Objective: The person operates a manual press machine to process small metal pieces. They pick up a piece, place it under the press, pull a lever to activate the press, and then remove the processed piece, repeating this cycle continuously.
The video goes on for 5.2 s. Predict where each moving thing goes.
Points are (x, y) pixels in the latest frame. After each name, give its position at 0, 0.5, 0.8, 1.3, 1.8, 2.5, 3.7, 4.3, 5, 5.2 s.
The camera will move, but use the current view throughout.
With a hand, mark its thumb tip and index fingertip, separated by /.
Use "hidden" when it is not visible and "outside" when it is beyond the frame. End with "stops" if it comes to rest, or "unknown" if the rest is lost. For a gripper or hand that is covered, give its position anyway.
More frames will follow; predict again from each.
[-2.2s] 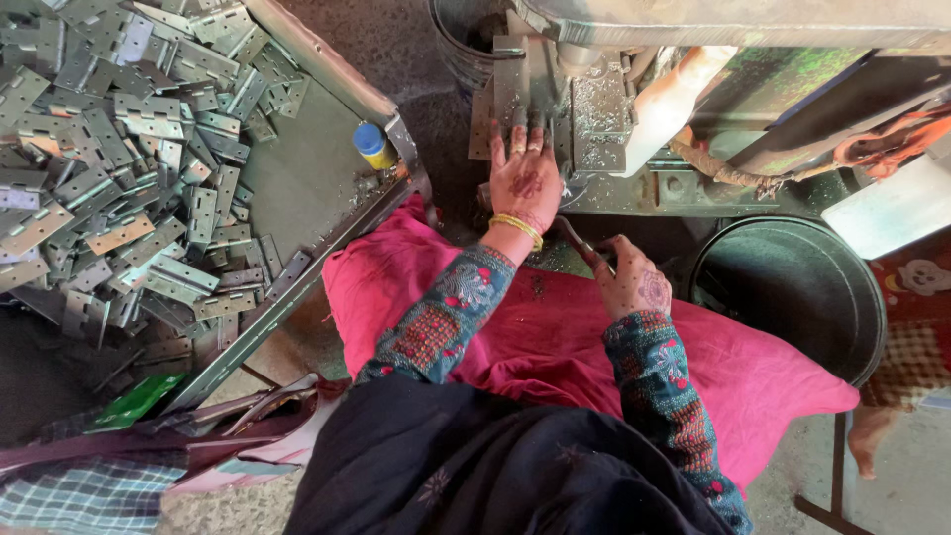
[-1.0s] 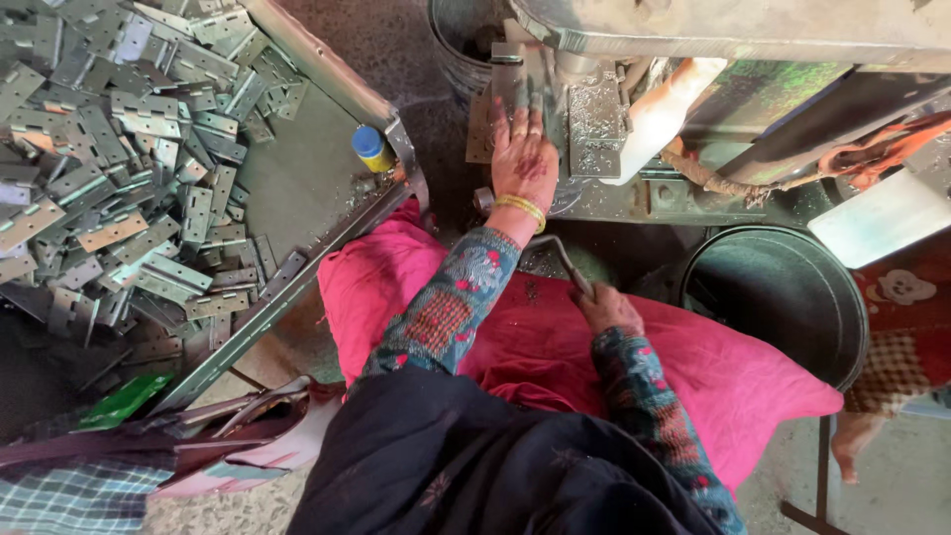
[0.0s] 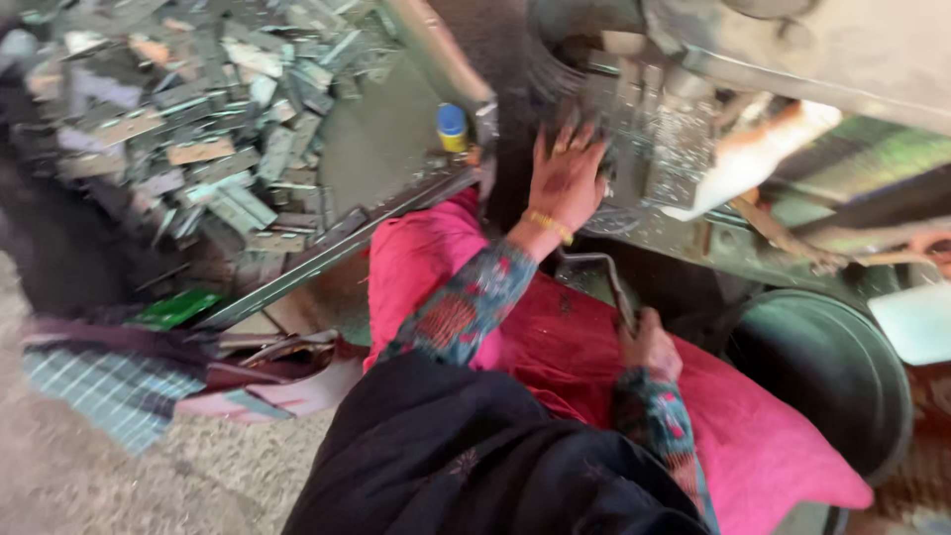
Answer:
small steel hinge: (342, 229) (376, 203) (395, 188) (391, 181) (398, 189) (524, 185) (601, 140) (608, 126) (607, 121) (607, 117)
left hand: (602, 181)/(604, 141) (353, 209)/(355, 201) (401, 196)/(384, 176) (390, 191)/(383, 169) (391, 204)/(391, 182) (514, 190)/(517, 152) (607, 186)/(607, 166) (618, 164)/(613, 149) (616, 166)/(609, 152) (611, 166)/(604, 153)
right hand: (620, 317)/(637, 314) (623, 319)/(640, 315) (626, 319)/(643, 314) (627, 319)/(643, 314) (622, 317)/(641, 310) (621, 314)/(637, 312) (611, 307)/(636, 297) (608, 310)/(625, 315) (602, 307)/(616, 308) (600, 312)/(613, 319)

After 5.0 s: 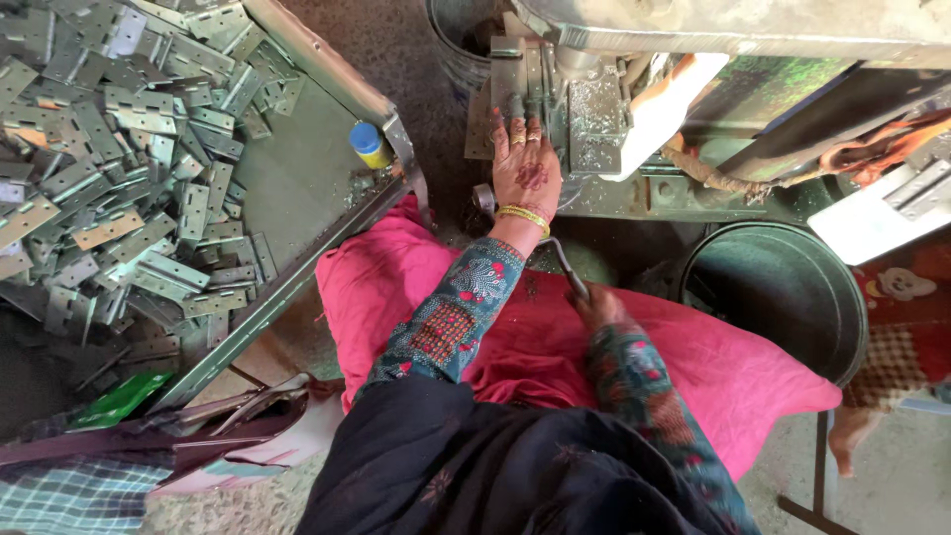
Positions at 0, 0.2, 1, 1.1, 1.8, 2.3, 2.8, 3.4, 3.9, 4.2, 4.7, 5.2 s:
bent metal lever handle: (559, 251) (559, 251) (562, 249) (560, 253) (565, 229) (568, 233) (572, 235) (561, 239) (561, 241) (563, 245) (559, 248) (559, 233)
left hand: (546, 149)/(537, 136) (541, 150)/(533, 138) (540, 147)/(536, 134) (538, 141)/(536, 124) (540, 147)/(534, 118) (561, 146)/(559, 128) (548, 160)/(543, 149) (542, 141)/(536, 119) (543, 136)/(535, 117) (541, 135)/(538, 120) (542, 136)/(537, 103) (205, 206)/(191, 177)
right hand: (568, 287)/(582, 284) (567, 292)/(582, 295) (566, 293)/(577, 289) (567, 292)/(581, 294) (588, 250)/(606, 246) (587, 261)/(603, 240) (583, 267)/(603, 249) (574, 281)/(590, 282) (581, 290)/(599, 291) (571, 291)/(588, 290) (569, 293)/(586, 295) (608, 245)/(619, 250)

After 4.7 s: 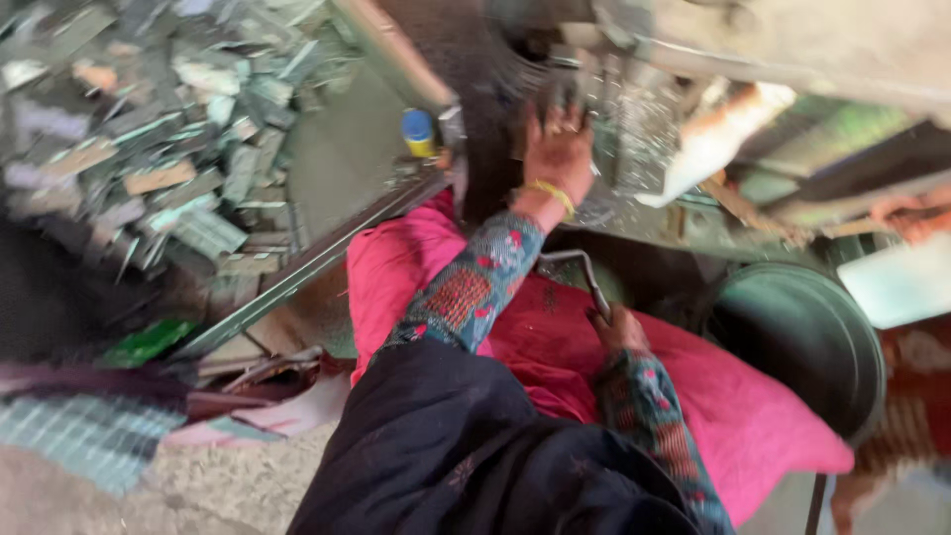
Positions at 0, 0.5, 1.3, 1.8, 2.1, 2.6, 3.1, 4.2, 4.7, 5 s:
bent metal lever handle: (587, 265) (595, 248) (596, 252) (594, 246) (618, 247) (619, 252) (609, 260) (610, 261) (608, 257) (605, 251)
small steel hinge: hidden hidden hidden (365, 179) (440, 179) (580, 150) (585, 138) (588, 91) (588, 79) (586, 77)
left hand: (588, 152)/(587, 120) (258, 180)/(249, 152) (277, 180)/(265, 173) (368, 182)/(362, 172) (425, 182)/(428, 167) (600, 190)/(594, 172) (599, 177)/(594, 154) (607, 130)/(603, 113) (604, 130)/(599, 117) (601, 123)/(597, 112)
right hand: (592, 310)/(608, 314) (643, 266)/(653, 272) (645, 274)/(655, 275) (642, 273)/(652, 274) (657, 263)/(668, 270) (638, 274)/(657, 278) (625, 306)/(643, 303) (622, 304)/(640, 313) (614, 304)/(630, 309) (616, 294)/(636, 292)

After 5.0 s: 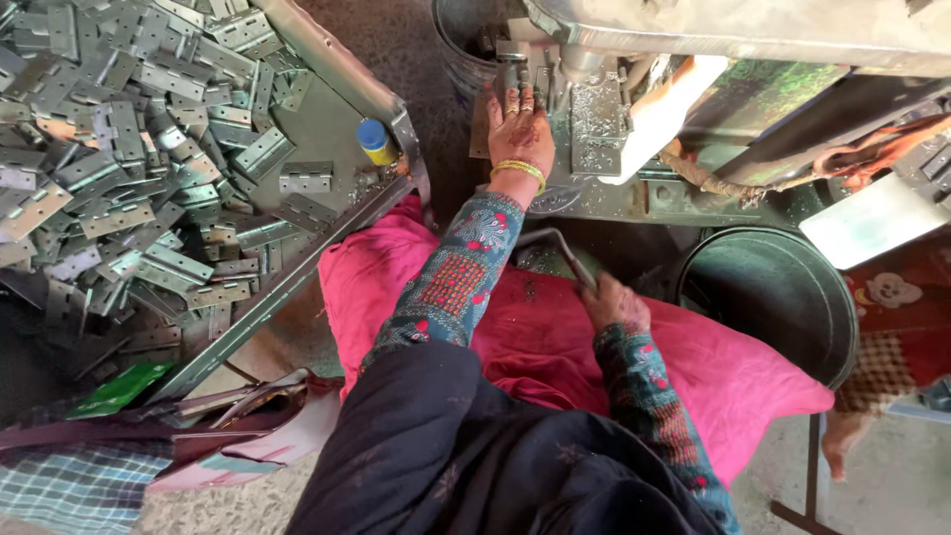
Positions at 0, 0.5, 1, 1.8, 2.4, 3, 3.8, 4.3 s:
bent metal lever handle: (562, 244) (563, 235) (572, 241) (561, 252) (556, 264) (559, 260) (553, 247) (554, 247)
small steel hinge: (306, 178) (306, 178) (306, 178) (306, 178) (306, 178) (306, 178) (295, 200) (325, 222)
left hand: (540, 121)/(536, 110) (554, 170)/(555, 141) (542, 177)/(537, 150) (543, 146)/(535, 129) (537, 136)/(530, 122) (537, 126)/(533, 109) (336, 206)/(319, 189) (331, 202)/(307, 191)
right hand: (577, 284)/(596, 280) (587, 238)/(604, 234) (585, 253)/(601, 246) (574, 300)/(594, 302) (570, 304)/(588, 305) (559, 298)/(577, 299) (590, 251)/(609, 255) (590, 258)/(609, 260)

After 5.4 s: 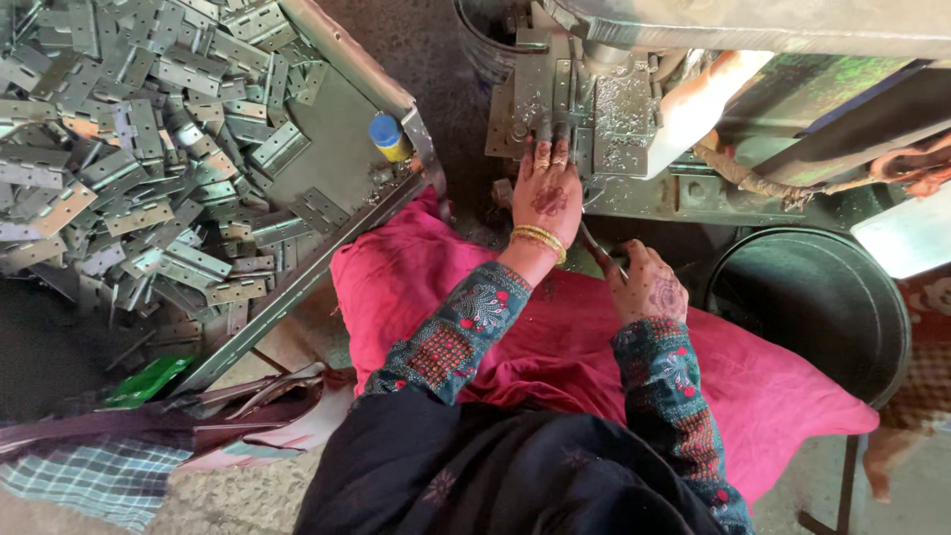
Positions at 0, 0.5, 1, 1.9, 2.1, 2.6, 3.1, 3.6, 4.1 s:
small steel hinge: (553, 131) (542, 104) (545, 100) (543, 70) (539, 66) (546, 68) (538, 55) hidden hidden
left hand: (568, 176)/(565, 163) (562, 146)/(559, 134) (561, 145)/(560, 132) (562, 114)/(558, 98) (562, 112)/(557, 96) (565, 115)/(562, 103) (555, 104)/(558, 81) (557, 196)/(560, 145) (572, 148)/(578, 133)
right hand: (604, 260)/(624, 250) (588, 283)/(609, 282) (588, 286)/(603, 285) (591, 284)/(608, 289) (588, 286)/(608, 293) (591, 289)/(610, 296) (593, 279)/(615, 287) stops

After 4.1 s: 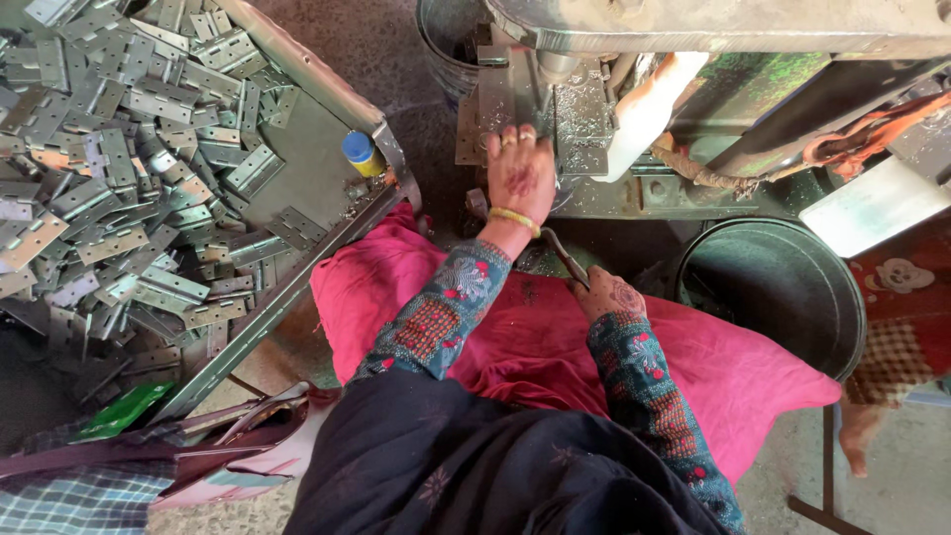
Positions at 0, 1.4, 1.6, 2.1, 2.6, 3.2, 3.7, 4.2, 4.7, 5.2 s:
left hand: (539, 157)/(543, 143) (530, 155)/(525, 140) (531, 149)/(525, 137) (531, 147)/(524, 134) (524, 142)/(520, 132) (527, 135)/(523, 117) (528, 135)/(521, 122) (527, 124)/(522, 113) (315, 225)/(296, 202) (307, 239)/(298, 229)

